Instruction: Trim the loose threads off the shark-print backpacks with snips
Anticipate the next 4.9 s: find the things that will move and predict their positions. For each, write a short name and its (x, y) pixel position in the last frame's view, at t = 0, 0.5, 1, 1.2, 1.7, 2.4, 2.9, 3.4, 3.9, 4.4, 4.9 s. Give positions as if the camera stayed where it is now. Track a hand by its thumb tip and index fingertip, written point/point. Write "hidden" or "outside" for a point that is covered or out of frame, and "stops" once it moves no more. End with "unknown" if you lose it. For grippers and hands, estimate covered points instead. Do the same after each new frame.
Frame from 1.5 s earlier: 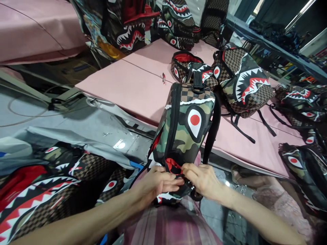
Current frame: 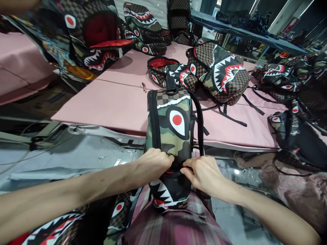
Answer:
camo and checkered shark-print backpack: (171, 146) (169, 148) (165, 149) (164, 148) (162, 151) (166, 147) (153, 150) (156, 150) (159, 150) stops
black thread snips: hidden hidden hidden hidden (193, 154) (179, 125) (150, 128) (156, 126) (141, 131) (139, 135) (137, 135)
left hand: (161, 163)/(164, 168) (155, 170)/(162, 173) (155, 167)/(160, 175) (146, 162)/(157, 164) (149, 147)/(151, 142) (157, 135)/(149, 122) (136, 133)/(139, 132) (133, 128)/(136, 130) (124, 136)/(127, 137) (118, 135)/(122, 138) (123, 137)/(125, 137)
right hand: (184, 169)/(185, 172) (180, 169)/(185, 172) (178, 169)/(181, 173) (178, 167)/(179, 169) (182, 151)/(181, 147) (170, 124)/(170, 129) (153, 130)/(152, 126) (154, 129)/(153, 125) (143, 134)/(143, 130) (140, 135)/(139, 134) (140, 136)/(140, 134)

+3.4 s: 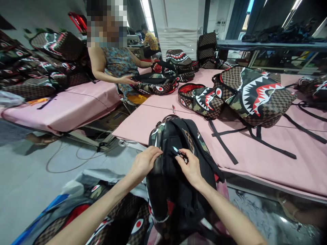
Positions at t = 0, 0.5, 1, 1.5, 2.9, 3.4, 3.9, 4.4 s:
black thread snips: (180, 153) (166, 156) (164, 158) (163, 158) (155, 157) stops
left hand: (160, 153)/(162, 154) (152, 159)/(155, 159) (148, 157)/(151, 159) (151, 159)/(153, 158) (146, 156)/(146, 158) stops
right hand: (177, 156)/(177, 152) (168, 158)/(168, 155) (165, 159)/(164, 158) (165, 159)/(165, 157) (158, 156)/(158, 159) stops

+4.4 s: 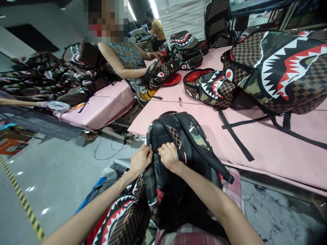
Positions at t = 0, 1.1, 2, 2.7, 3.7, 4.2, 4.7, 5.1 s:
camo and checkered shark-print backpack: (181, 171) (183, 177) (212, 150) (217, 150) (199, 157) (188, 163) (194, 157) (208, 145)
black thread snips: (157, 152) (266, 147) (272, 129) hidden hidden hidden hidden hidden
left hand: (150, 152)/(151, 155) (121, 186)/(134, 179) (211, 162)/(209, 155) (161, 142)/(172, 141) unknown
right hand: (159, 152)/(160, 154) (269, 135)/(252, 126) (250, 127)/(264, 119) unknown

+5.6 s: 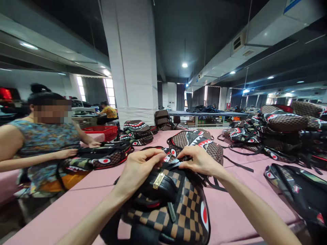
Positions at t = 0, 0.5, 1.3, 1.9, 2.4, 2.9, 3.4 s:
camo and checkered shark-print backpack: (166, 203) (165, 203) (155, 213) (145, 217) (148, 209) (145, 233) outside
black thread snips: (179, 162) (173, 158) (163, 161) (161, 164) (185, 184) (195, 207) (172, 152)
left hand: (167, 155)/(166, 158) (160, 155)/(160, 158) (153, 159)/(154, 161) (137, 159)/(144, 158) (98, 174)/(107, 180) (126, 220)/(130, 204) outside
right hand: (179, 166)/(177, 160) (172, 165)/(169, 161) (163, 169)/(157, 164) (163, 166)/(160, 166) (177, 187)/(173, 182) (190, 205)/(181, 198) (169, 156)/(169, 160)

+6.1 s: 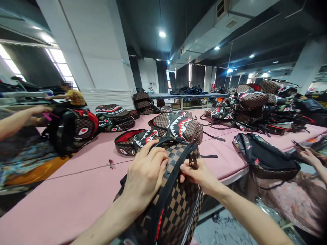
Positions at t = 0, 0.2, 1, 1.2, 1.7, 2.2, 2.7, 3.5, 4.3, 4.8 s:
camo and checkered shark-print backpack: (163, 196) (165, 198) (165, 196) (164, 194) (167, 193) (168, 194) (166, 194) (160, 194) (167, 199) (152, 193)
black thread snips: (193, 161) (197, 166) (202, 177) (200, 173) (194, 163) (201, 165) (197, 171) (194, 170) (194, 174) (181, 169)
left hand: (164, 160)/(168, 161) (168, 158)/(171, 162) (169, 160)/(175, 160) (183, 164)/(179, 165) (180, 164)/(181, 171) (177, 165)/(179, 170) (174, 163)/(177, 170) (166, 166)/(174, 169) (173, 169)/(180, 173) (129, 150)/(137, 157)
right hand: (180, 166)/(182, 176) (191, 175)/(192, 157) (191, 166)/(189, 168) (190, 165)/(189, 166) (198, 166)/(197, 163) (204, 167)/(200, 167) (198, 173)/(195, 173) (197, 171)/(194, 168) (201, 168)/(199, 169) (180, 160)/(162, 159)

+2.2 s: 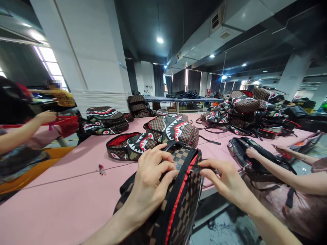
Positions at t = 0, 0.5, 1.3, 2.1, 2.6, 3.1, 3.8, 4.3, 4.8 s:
camo and checkered shark-print backpack: (163, 199) (162, 199) (156, 200) (163, 204) (147, 198) (142, 213) (147, 214) (148, 209) (150, 205)
black thread snips: (197, 168) (193, 175) (190, 173) (190, 177) (177, 173) (156, 172) (157, 173) (158, 170) (155, 179)
left hand: (174, 168)/(175, 174) (170, 167)/(173, 174) (162, 170)/(170, 173) (169, 172)/(176, 177) (124, 154)/(132, 161) (126, 172)/(134, 174) (134, 189)/(136, 195) (137, 185)/(131, 196) (143, 174)/(135, 185)
right hand: (200, 171)/(196, 171) (194, 176)/(191, 176) (194, 174)/(191, 172) (197, 171)/(195, 173) (176, 163)/(158, 162) (155, 176)/(148, 173) (153, 179)/(155, 183) (153, 178)/(154, 182) (156, 179)/(151, 177)

